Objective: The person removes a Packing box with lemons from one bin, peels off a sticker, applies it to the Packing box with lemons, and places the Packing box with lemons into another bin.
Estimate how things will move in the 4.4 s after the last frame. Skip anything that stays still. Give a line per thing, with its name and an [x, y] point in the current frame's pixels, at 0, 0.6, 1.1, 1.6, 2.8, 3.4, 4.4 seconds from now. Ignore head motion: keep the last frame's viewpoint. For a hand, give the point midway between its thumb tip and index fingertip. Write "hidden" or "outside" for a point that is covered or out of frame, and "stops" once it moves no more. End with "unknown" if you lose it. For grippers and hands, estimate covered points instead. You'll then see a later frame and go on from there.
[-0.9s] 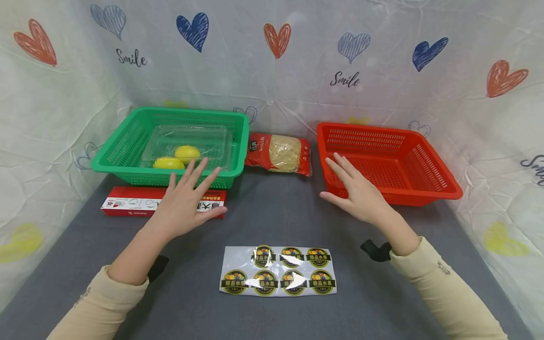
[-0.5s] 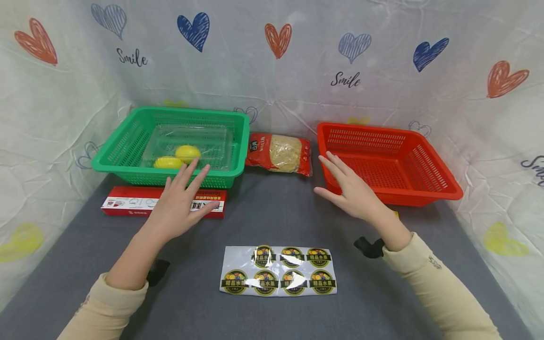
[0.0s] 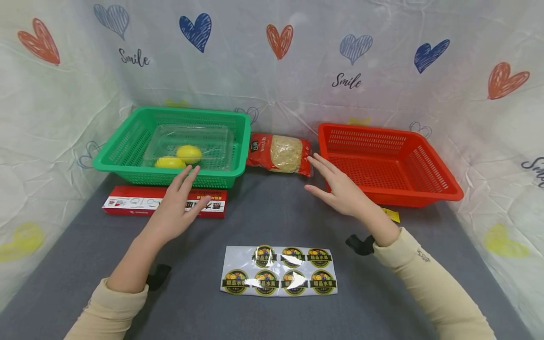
left hand: [202, 183] [195, 187] [191, 184] [186, 177] [178, 168] stops
right hand: [306, 174] [283, 170] [267, 166] [251, 161] [221, 161] [211, 152] unknown

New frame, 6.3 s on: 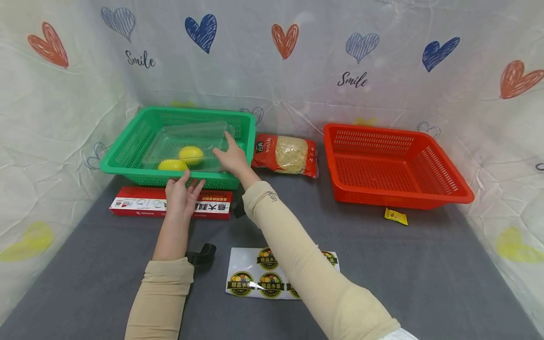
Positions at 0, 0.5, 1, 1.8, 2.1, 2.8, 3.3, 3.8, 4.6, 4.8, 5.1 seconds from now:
clear plastic box with two lemons: [191, 145] [192, 145] [191, 144] [193, 139] [197, 136] [214, 134] [231, 143] [256, 154] [277, 169] [280, 174] [286, 181]
right hand: [217, 139] [217, 139] [219, 138] [226, 129] [232, 128] [256, 125] [275, 133] [300, 146] [324, 166] [329, 171] [335, 179]

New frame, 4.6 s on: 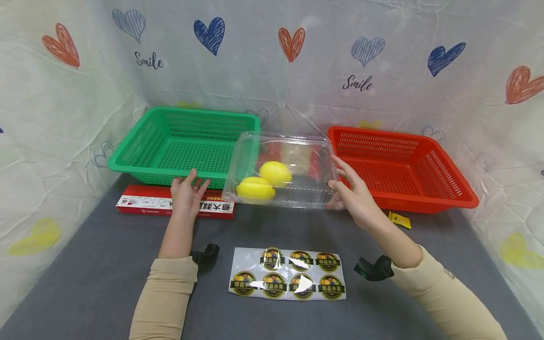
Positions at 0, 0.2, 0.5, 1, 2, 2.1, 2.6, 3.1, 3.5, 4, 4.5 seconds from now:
clear plastic box with two lemons: [282, 170] [285, 175] [291, 182] [295, 200] [292, 218] [291, 217] [288, 210] [288, 203] stops
right hand: [329, 168] [333, 173] [340, 180] [341, 197] [335, 217] [334, 217] [330, 209] [328, 203] stops

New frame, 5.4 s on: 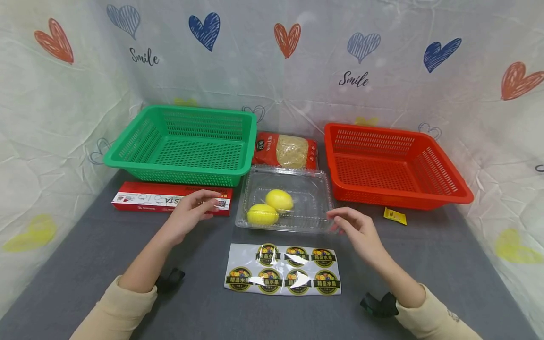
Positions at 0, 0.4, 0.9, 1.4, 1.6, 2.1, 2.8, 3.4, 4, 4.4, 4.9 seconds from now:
round black and gold fruit sticker: [268, 255] [268, 255] [268, 255] [268, 255] [268, 255] [268, 255] [268, 259] [270, 263] [272, 260] [274, 257] [278, 250]
left hand: [217, 199] [223, 216] [234, 235] [245, 253] [248, 257] [248, 261] [247, 263] [247, 263] [248, 259] [253, 256] [262, 255]
right hand: [330, 216] [314, 229] [295, 241] [281, 248] [277, 248] [270, 249] [268, 249] [269, 253] [272, 250] [274, 246] [280, 239]

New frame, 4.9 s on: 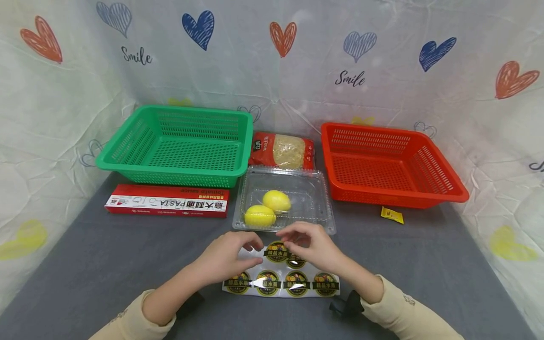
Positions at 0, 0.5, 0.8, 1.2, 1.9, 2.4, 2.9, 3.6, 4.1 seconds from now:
round black and gold fruit sticker: [276, 252] [279, 244] [278, 239] [278, 228] [284, 198] [286, 190] [285, 193] stops
left hand: [260, 257] [265, 247] [264, 242] [263, 231] [271, 200] [275, 189] [277, 190] [276, 193] [273, 196]
right hand: [279, 241] [282, 234] [284, 231] [285, 228] [293, 200] [293, 191] stops

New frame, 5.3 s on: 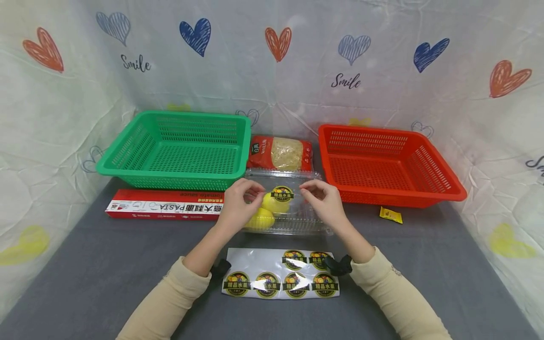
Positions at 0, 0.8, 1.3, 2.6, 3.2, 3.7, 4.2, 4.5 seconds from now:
clear plastic box with two lemons: [282, 202] [282, 202] [282, 202] [283, 202] [284, 205] [285, 212] [290, 220] [295, 222]
round black and gold fruit sticker: [282, 194] [282, 194] [282, 194] [283, 193] [283, 197] [284, 203] [289, 211] [295, 212]
left hand: [261, 194] [251, 192] [246, 190] [245, 189] [244, 191] [244, 195] [246, 200] [250, 199]
right hand: [299, 190] [333, 190] [360, 194] [395, 194] [410, 190] stops

